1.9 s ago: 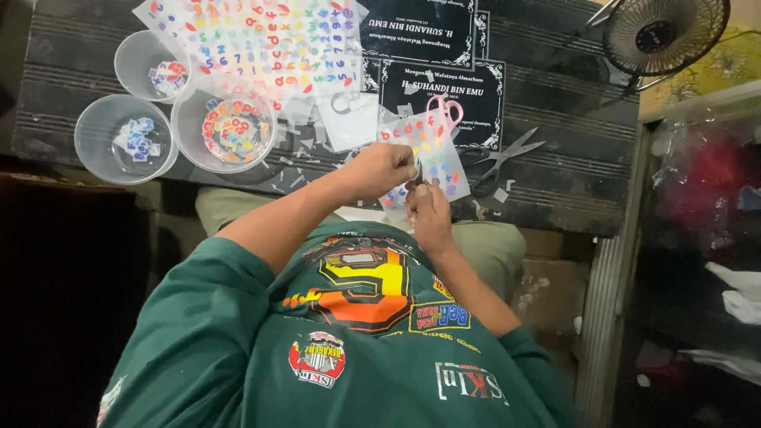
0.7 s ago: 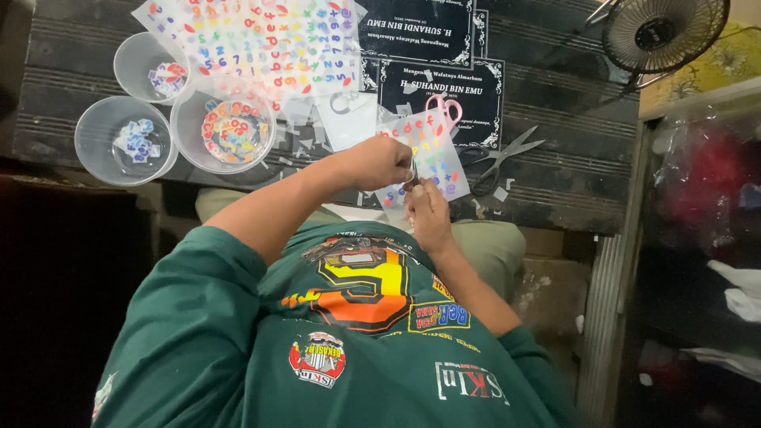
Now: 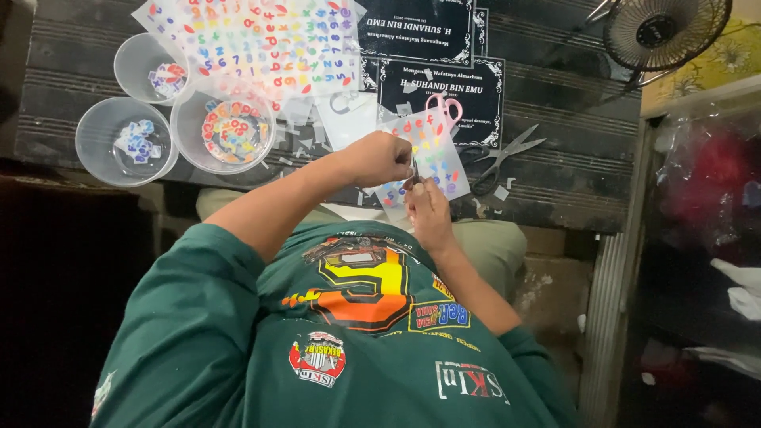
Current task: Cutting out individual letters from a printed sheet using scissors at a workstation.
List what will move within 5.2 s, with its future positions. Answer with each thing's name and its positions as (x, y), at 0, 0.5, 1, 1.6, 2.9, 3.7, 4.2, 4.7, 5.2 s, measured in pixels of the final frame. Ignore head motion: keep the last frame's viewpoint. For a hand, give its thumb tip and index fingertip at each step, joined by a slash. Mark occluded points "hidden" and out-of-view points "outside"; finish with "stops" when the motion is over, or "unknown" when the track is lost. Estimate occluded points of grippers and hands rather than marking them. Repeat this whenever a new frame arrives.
small metal thread snips: (415, 177) (420, 176) (421, 177) (421, 177) (419, 179) (424, 181) (425, 190) (434, 211) (441, 204)
small cut-out red letter: (410, 166) (416, 168) (417, 172) (415, 173) (411, 172) (396, 169) (377, 156) (267, 130) (224, 132)
left hand: (406, 168)/(401, 170) (411, 169)/(414, 169) (413, 175)/(411, 172) (411, 175)/(410, 170) (407, 173)/(405, 163) (395, 171)/(396, 152) (373, 159)/(373, 150) (264, 128)/(254, 124) (224, 130)/(213, 126)
right hand: (418, 181)/(405, 201) (428, 180)/(410, 193) (430, 182)/(414, 197) (426, 182)/(411, 201) (423, 178)/(414, 206) (429, 181)/(412, 182) (429, 190)/(417, 193) (439, 190)/(430, 193) (452, 187)/(441, 185)

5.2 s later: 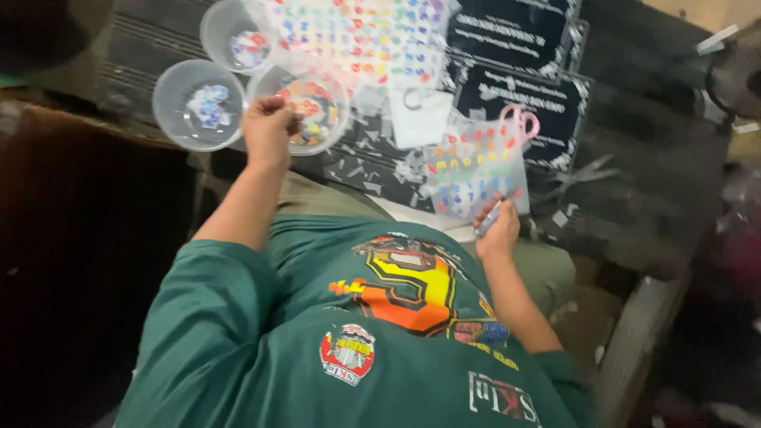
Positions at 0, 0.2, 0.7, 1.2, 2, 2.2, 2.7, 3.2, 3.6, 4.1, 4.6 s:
small metal thread snips: (491, 216) (494, 216) (519, 217) (520, 220) (510, 209) (507, 207) (521, 209) (539, 213) (521, 201) (526, 202) (527, 216)
clear plastic tub of red and orange letters: (298, 107) (298, 107) (302, 103) (328, 135) (297, 94) stops
left hand: (293, 107)/(284, 101) (289, 103)/(281, 96) (356, 132)/(352, 111) (395, 160)/(401, 133) (314, 143)/(315, 140) (328, 142)/(327, 129) (309, 179)/(284, 176) (288, 179)/(286, 184) (319, 186)/(310, 180) (421, 208)/(436, 180) (432, 185)/(435, 148)
right hand: (507, 201)/(495, 197) (514, 203)/(498, 196) (524, 201)/(516, 207) (518, 207)/(514, 205) (505, 204)/(500, 207) (499, 204)/(491, 215) (511, 207)/(507, 208) (531, 209)/(523, 207) (523, 195)/(521, 194) (519, 202)/(523, 194) (530, 207)/(524, 204)

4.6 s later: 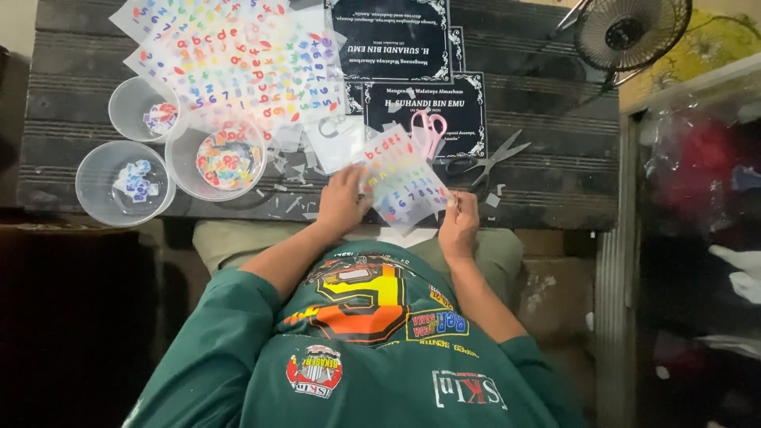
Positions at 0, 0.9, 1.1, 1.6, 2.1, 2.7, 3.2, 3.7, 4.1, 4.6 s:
small metal thread snips: (458, 207) (449, 215) (449, 213) (411, 214) (391, 216) (388, 225) (384, 227) (389, 209) (390, 205) (391, 203)
small colorful alphabet sheet: (402, 180) (378, 120) (372, 138) (368, 152) (366, 158) (367, 157) (371, 159) (389, 166) (405, 154) (403, 153)
left hand: (369, 202)/(363, 168) (356, 156)/(355, 148) (361, 165)/(359, 161) (345, 179)/(343, 180) (364, 167)/(362, 172) (360, 190)/(355, 179) (358, 189)/(364, 172) (371, 185)/(379, 172) (375, 183)/(383, 172) (378, 182)/(386, 170)
right hand: (458, 199)/(452, 197) (456, 204)/(442, 207) (458, 206)/(448, 198) (413, 205)/(400, 200) (392, 204)/(376, 207) (384, 209)/(374, 216) (383, 213)/(370, 221) (390, 198)/(380, 225) (392, 198)/(385, 223) (393, 198)/(386, 223)

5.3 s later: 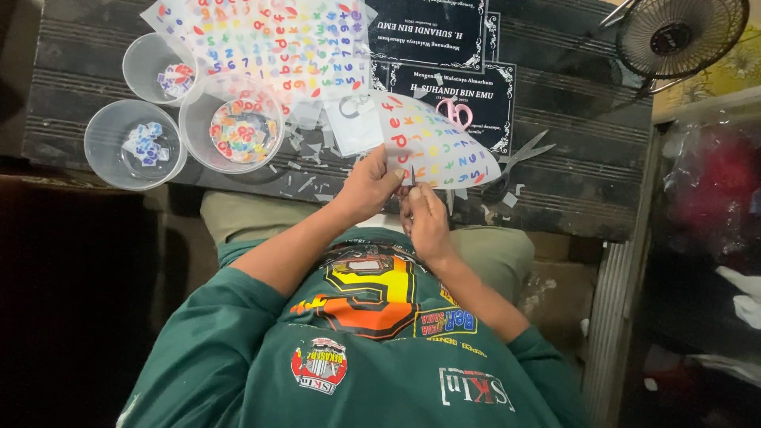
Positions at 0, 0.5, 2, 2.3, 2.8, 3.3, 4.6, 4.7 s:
small colorful alphabet sheet: (435, 141) (442, 144) (449, 142) (449, 141) (452, 134) (452, 123) (460, 126) (460, 126)
left hand: (398, 174)/(408, 161) (398, 176)/(408, 162) (402, 179)/(414, 162) (404, 180)/(416, 166) (408, 183)/(417, 173) (410, 168)/(410, 170) (410, 160)/(411, 161) (410, 161)/(411, 163)

